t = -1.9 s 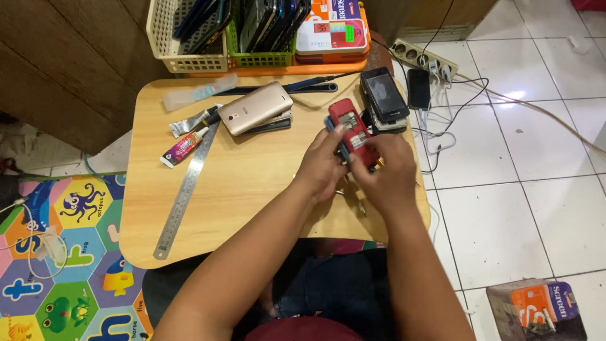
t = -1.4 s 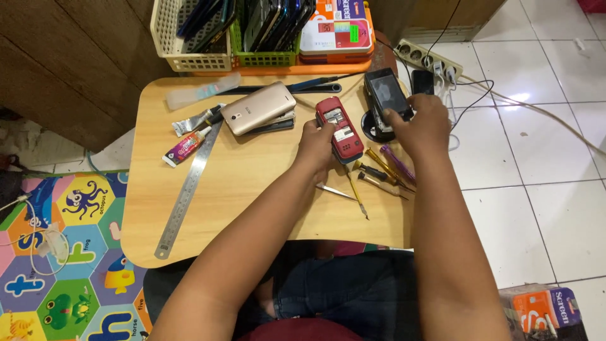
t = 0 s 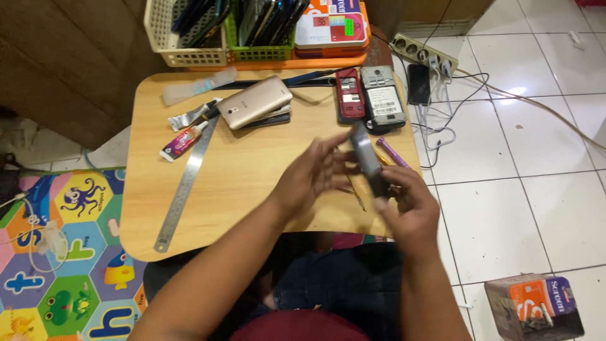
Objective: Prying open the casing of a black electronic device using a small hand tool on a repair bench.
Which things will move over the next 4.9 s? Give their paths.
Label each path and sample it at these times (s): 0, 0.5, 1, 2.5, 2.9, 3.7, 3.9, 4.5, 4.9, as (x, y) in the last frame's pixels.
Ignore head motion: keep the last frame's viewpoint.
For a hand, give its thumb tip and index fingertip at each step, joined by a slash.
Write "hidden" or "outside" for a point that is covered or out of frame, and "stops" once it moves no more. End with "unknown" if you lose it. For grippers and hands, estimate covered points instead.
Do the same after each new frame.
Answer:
black smartphone: (369, 163) (280, 196) (289, 222) (315, 232) (317, 235) (313, 232) (305, 241) (280, 214) (280, 220)
left hand: (318, 136)/(351, 134) (254, 194)/(258, 180) (247, 205)/(238, 187) (282, 258)/(297, 230) (288, 263)/(301, 240) (302, 258)/(309, 230) (303, 256)/(310, 219) (284, 225)/(275, 173) (285, 230)/(264, 190)
right hand: (373, 200)/(385, 172) (355, 207)/(359, 196) (319, 236)/(316, 222) (336, 226)/(343, 193) (340, 228)/(343, 188) (324, 230)/(334, 193) (314, 233)/(325, 195) (295, 250)/(300, 213) (304, 246)/(298, 217)

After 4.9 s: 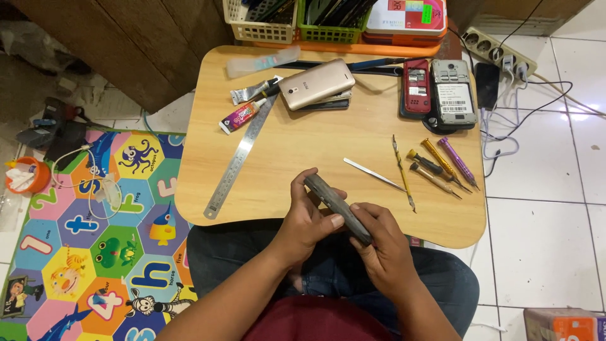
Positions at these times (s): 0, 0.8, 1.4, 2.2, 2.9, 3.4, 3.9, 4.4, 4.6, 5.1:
black smartphone: (337, 207) (336, 207) (332, 209) (343, 220) (356, 254) (334, 225) (335, 212) (345, 235) (345, 235) (343, 231)
left hand: (339, 218)/(319, 175) (334, 213)/(317, 182) (336, 232)/(328, 196) (320, 211)/(349, 211) (356, 240)/(362, 210) (320, 197)/(356, 185) (319, 194)/(357, 174) (316, 242)/(362, 200) (318, 242)/(363, 200) (328, 244)/(367, 194)
right hand: (355, 238)/(352, 208) (356, 234)/(361, 216) (350, 237)/(357, 217) (358, 246)/(367, 236) (372, 280)/(356, 201) (395, 207)/(397, 218) (373, 212)/(378, 187) (350, 243)/(374, 242) (350, 241)/(374, 246) (355, 242)/(358, 240)

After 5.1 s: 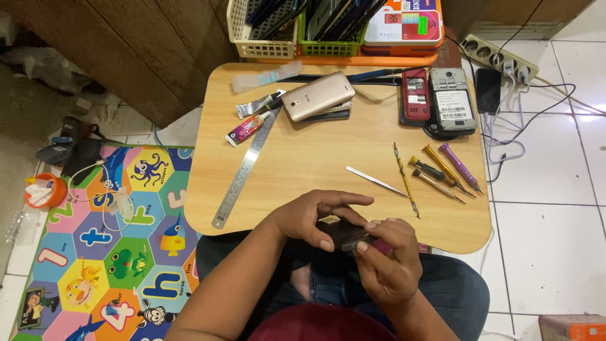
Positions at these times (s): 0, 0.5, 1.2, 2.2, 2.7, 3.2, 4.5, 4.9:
black smartphone: (347, 237) (339, 243) (326, 237) (333, 213) (335, 220) (326, 220) (327, 220) (335, 230)
purple screwdriver: (460, 168) (460, 168) (460, 168) (459, 157) (462, 207) (359, 218) (346, 226) (361, 228)
left hand: (332, 250)/(370, 201) (321, 251)/(367, 222) (307, 240)/(353, 239) (305, 211)/(352, 212) (308, 220)/(353, 218) (310, 226)/(350, 220) (309, 223)/(349, 223) (307, 233)/(352, 226)
right hand: (358, 248)/(361, 245) (350, 255)/(359, 257) (336, 255)/(338, 249) (468, 175)/(471, 151) (445, 220)/(529, 178) (359, 231)/(409, 193) (355, 236)/(388, 207) (370, 241)/(376, 190)

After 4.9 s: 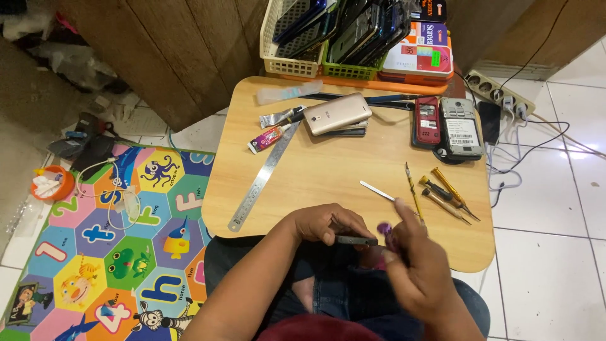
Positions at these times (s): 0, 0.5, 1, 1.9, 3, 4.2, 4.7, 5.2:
black smartphone: (355, 241) (356, 245) (353, 246) (353, 246) (340, 230) (348, 252) (356, 262) (364, 270)
purple screwdriver: (387, 238) (359, 272) (357, 268) (360, 269) (405, 174) (401, 189) stops
left hand: (330, 241)/(370, 238) (331, 246)/(371, 242) (333, 251)/(371, 244) (334, 253)/(370, 244) (314, 219)/(361, 234) (345, 211)/(378, 234) (356, 227)/(370, 263) (362, 266)/(373, 229)
right hand: (390, 252)/(399, 204) (362, 264)/(354, 251) (362, 263)/(355, 254) (365, 262)/(357, 254) (408, 180)/(414, 171) (375, 311)/(412, 230) (336, 305)/(388, 229) (342, 307)/(406, 257)

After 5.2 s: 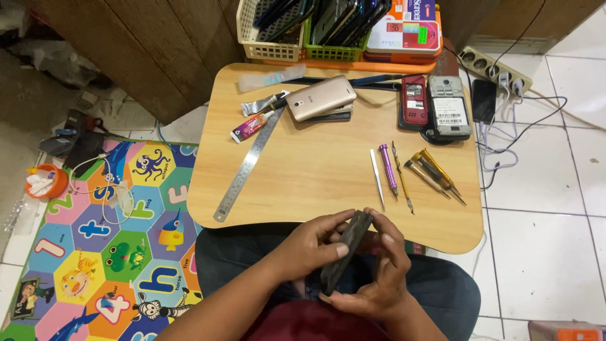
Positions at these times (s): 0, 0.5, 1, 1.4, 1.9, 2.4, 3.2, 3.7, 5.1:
black smartphone: (345, 252) (346, 258) (351, 254) (381, 246) (391, 247) (392, 255) (372, 245) (317, 201) (335, 195)
yellow pry tool: (402, 178) (402, 178) (402, 178) (402, 178) (402, 178) (402, 178) (402, 178) (402, 178) (392, 239)
left hand: (344, 248)/(357, 211) (359, 241)/(354, 211) (333, 211)/(342, 210) (343, 235)/(345, 223) (341, 239)/(343, 224) (341, 245)/(343, 232) (337, 244)/(342, 229) (303, 180)/(301, 165) (381, 216)/(382, 212)
right hand: (323, 289)/(383, 236) (333, 310)/(391, 237) (362, 309)/(372, 246) (424, 270)/(376, 231) (434, 261)/(381, 233) (436, 266)/(386, 243) (419, 255)/(338, 243) (409, 219)/(412, 217) (404, 265)/(390, 241)

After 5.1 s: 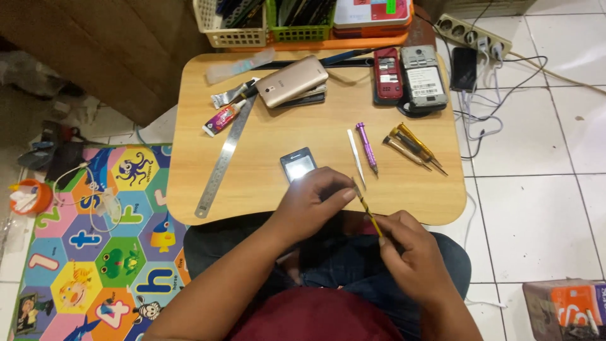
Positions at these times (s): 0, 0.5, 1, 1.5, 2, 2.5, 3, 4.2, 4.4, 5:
black smartphone: (301, 170) (301, 170) (301, 170) (301, 170) (301, 170) (308, 181) (309, 181) (291, 175) stops
yellow pry tool: (370, 214) (355, 225) (358, 239) (359, 250) hidden hidden hidden (339, 190) stops
left hand: (352, 192)/(355, 189) (338, 205)/(350, 216) (334, 222)/(337, 226) (338, 242)/(340, 242) (332, 236)/(326, 217) (300, 220)/(324, 162) (309, 214)/(297, 181) (290, 195)/(293, 176) stops
right hand: (384, 239)/(368, 217) (367, 247)/(359, 223) (389, 253)/(365, 229) (373, 264)/(364, 238) (349, 245)/(342, 231) (365, 220)/(359, 218) (345, 222)/(340, 217) (307, 194)/(304, 193) (307, 195)/(304, 191) (301, 193)/(298, 194)

